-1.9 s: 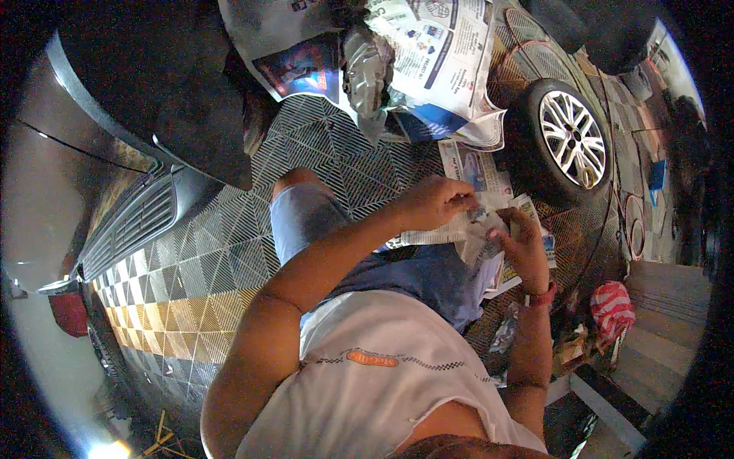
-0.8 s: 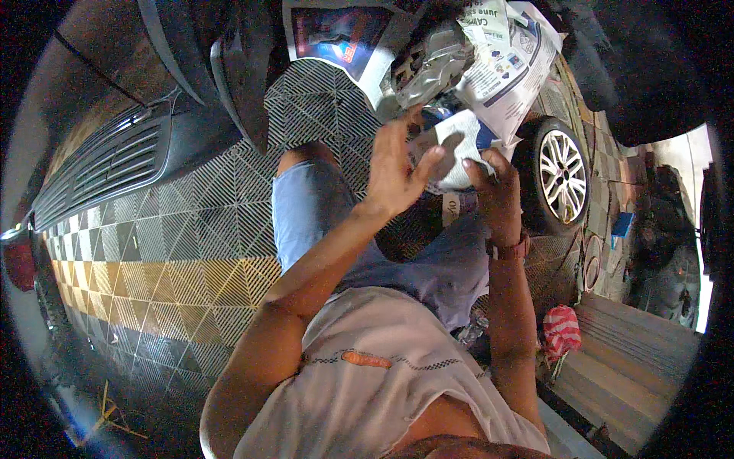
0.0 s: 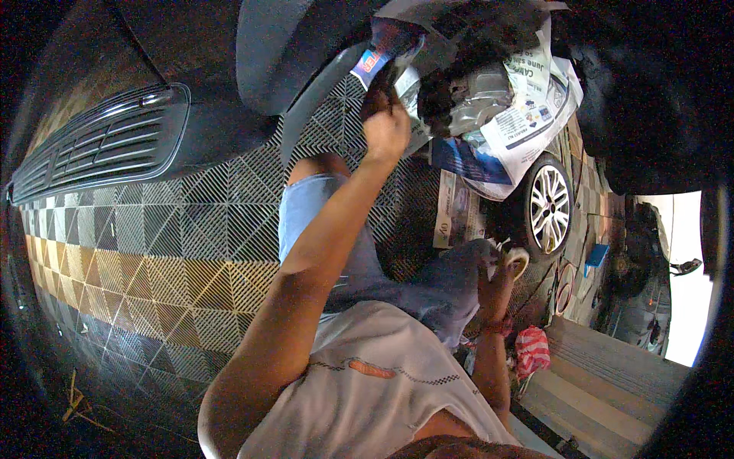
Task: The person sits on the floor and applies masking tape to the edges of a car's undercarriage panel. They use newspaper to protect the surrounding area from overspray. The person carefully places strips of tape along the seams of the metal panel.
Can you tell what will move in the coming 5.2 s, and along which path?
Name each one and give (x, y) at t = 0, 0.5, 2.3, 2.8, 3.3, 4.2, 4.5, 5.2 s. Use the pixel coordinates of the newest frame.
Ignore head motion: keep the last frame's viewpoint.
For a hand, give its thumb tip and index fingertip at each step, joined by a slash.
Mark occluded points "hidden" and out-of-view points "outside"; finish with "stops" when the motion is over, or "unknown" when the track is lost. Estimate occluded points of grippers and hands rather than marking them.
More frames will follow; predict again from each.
masking tape roll: (516, 263) (503, 294) (506, 299) (507, 300) (506, 277) (454, 175) (446, 178) hidden
small torn newspaper piece: (396, 86) (444, 92) (451, 72) (450, 73) (409, 107) (424, 247) stops
left hand: (397, 103)/(388, 93) (451, 98)/(438, 90) (453, 83)/(442, 64) (449, 76)/(443, 69) (405, 114)/(403, 103) (445, 155)/(448, 157) (429, 152)/(428, 146) (431, 113)/(430, 113)
right hand: (480, 263)/(492, 251) (473, 284)/(480, 280) (481, 289)/(486, 287) (480, 289)/(485, 287) (473, 269)/(480, 261) (453, 190)/(466, 158) (446, 180)/(450, 151) (479, 87)/(482, 79)

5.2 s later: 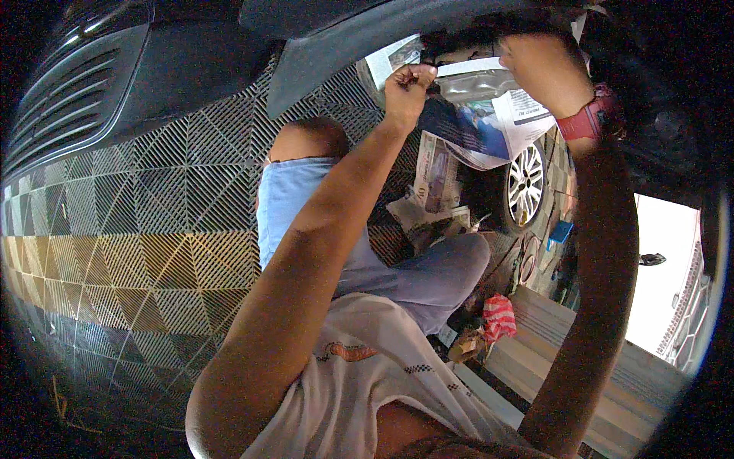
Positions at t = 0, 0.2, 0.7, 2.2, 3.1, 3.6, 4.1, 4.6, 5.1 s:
left hand: (436, 73)/(434, 72) (439, 71)/(436, 72) (439, 70)/(428, 68) (455, 84)/(455, 58) (422, 65)/(413, 49) (421, 87)/(416, 69) (433, 93)/(429, 70) (431, 94)/(427, 71) (424, 84)/(428, 73)
right hand: (505, 58)/(510, 51) (511, 62)/(517, 57) (508, 56)/(514, 50) (523, 222)/(523, 221) (497, 226)/(511, 216) (489, 225)/(498, 218) stops

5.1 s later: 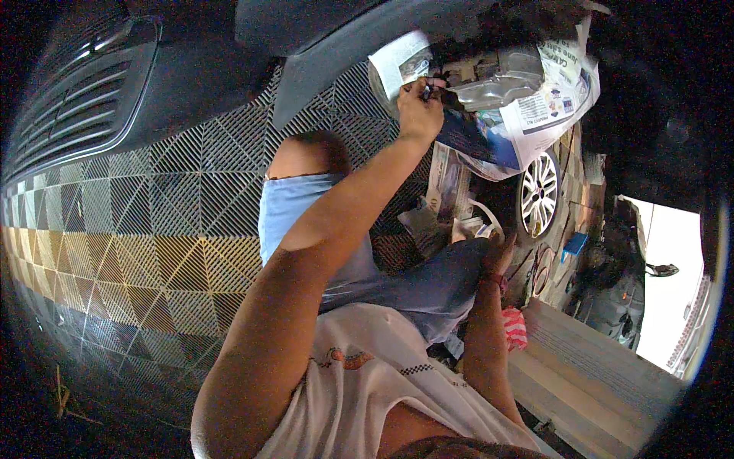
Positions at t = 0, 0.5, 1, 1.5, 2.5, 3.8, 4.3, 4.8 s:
masking tape roll: hidden (498, 234) (497, 233) (497, 233) hidden (509, 238) (523, 225) (547, 199)
small torn newspaper piece: (421, 226) (421, 226) (421, 226) (421, 226) (430, 223) (478, 209) (506, 230) (506, 205)
left hand: (433, 95)/(437, 83) (429, 94)/(434, 88) (424, 90)/(432, 83) (421, 86)/(429, 82) (393, 213)/(398, 201) (441, 196)/(453, 191) (484, 234)/(498, 224) (438, 175)/(443, 140)
right hand: (496, 233)/(506, 228) (498, 235)/(506, 228) (496, 235)/(508, 231) (493, 237)/(507, 233) (500, 252)/(508, 247) (520, 234)/(520, 231) (503, 222)/(512, 191) (512, 203)/(511, 194)

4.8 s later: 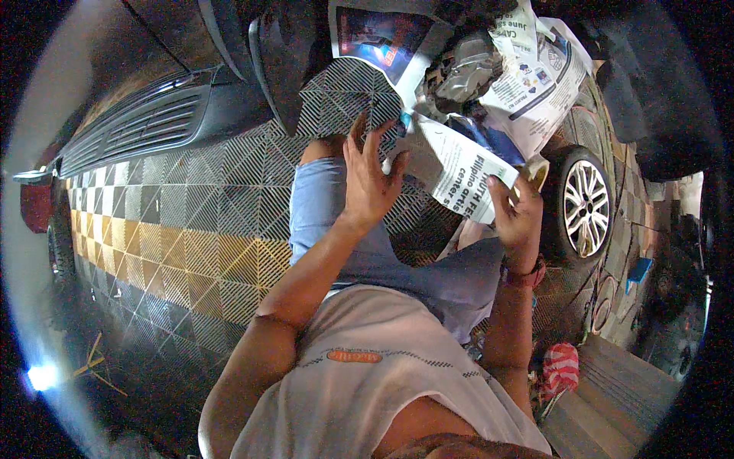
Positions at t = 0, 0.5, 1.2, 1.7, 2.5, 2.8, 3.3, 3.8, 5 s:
masking tape roll: (534, 173) (540, 231) (540, 282) stops
small torn newspaper piece: (456, 170) (437, 142) (439, 69) (439, 66) (450, 66) (457, 65) (449, 63) stops
left hand: (410, 163)/(403, 130) (449, 181)/(437, 110) (460, 79)/(440, 43) (456, 76)/(447, 52) (462, 81)/(454, 51) (465, 83)/(454, 50) (461, 83)/(448, 49) (459, 79)/(452, 52) (447, 88)/(449, 49)
right hand: (492, 182)/(495, 175) (465, 151)/(475, 134) (513, 266)/(520, 264) (513, 268)/(520, 265) (512, 265)/(519, 263) (513, 267)/(519, 265) stops

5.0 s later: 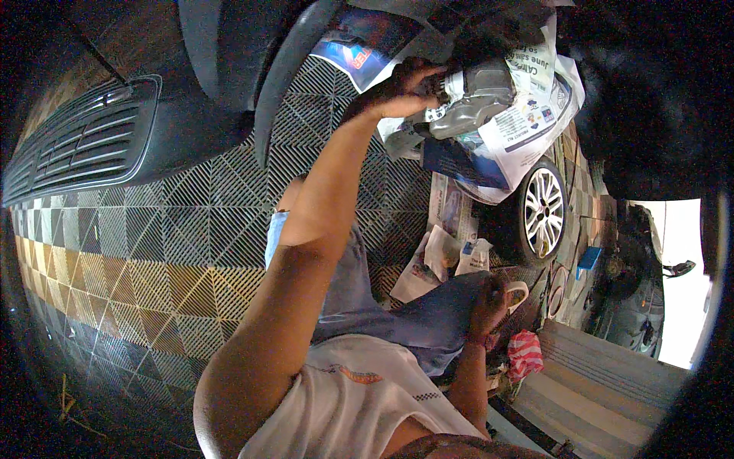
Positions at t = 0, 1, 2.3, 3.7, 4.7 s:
masking tape roll: (515, 295) (514, 291) (515, 292) (517, 108) hidden
left hand: (438, 107)/(444, 64) (430, 109)/(445, 69) (441, 110)/(443, 77) (450, 101)/(433, 68) (458, 105)/(439, 77)
right hand: (486, 286)/(493, 278) (486, 280)/(491, 275) (489, 280)/(493, 278) (470, 118)/(457, 98) (455, 73)/(452, 60)

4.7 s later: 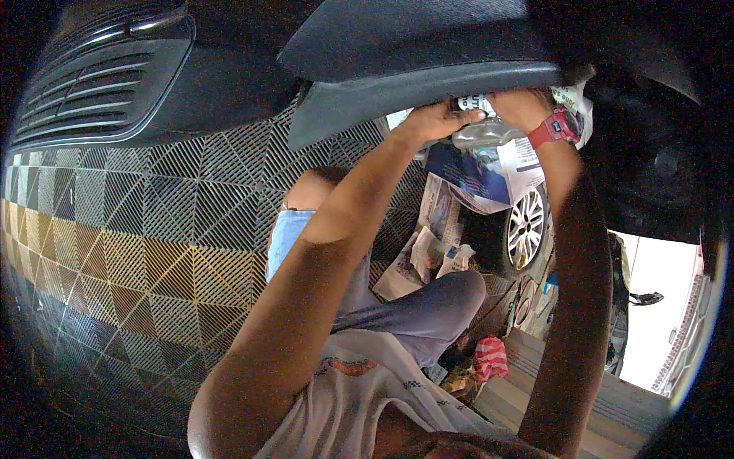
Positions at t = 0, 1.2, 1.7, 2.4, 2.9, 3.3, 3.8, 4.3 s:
left hand: (486, 120)/(468, 88) (438, 124)/(438, 87) (446, 107)/(450, 83) (448, 101)/(445, 88) (450, 115)/(439, 88) (453, 115)/(440, 81) (448, 107)/(448, 99) (457, 116)/(456, 106)
right hand: (487, 89)/(485, 76) (480, 80)/(477, 70) (485, 85)/(480, 67) (484, 81)/(478, 66) (485, 82)/(480, 69) (483, 87)/(478, 74) (483, 90)/(480, 80) (465, 112)/(481, 90)

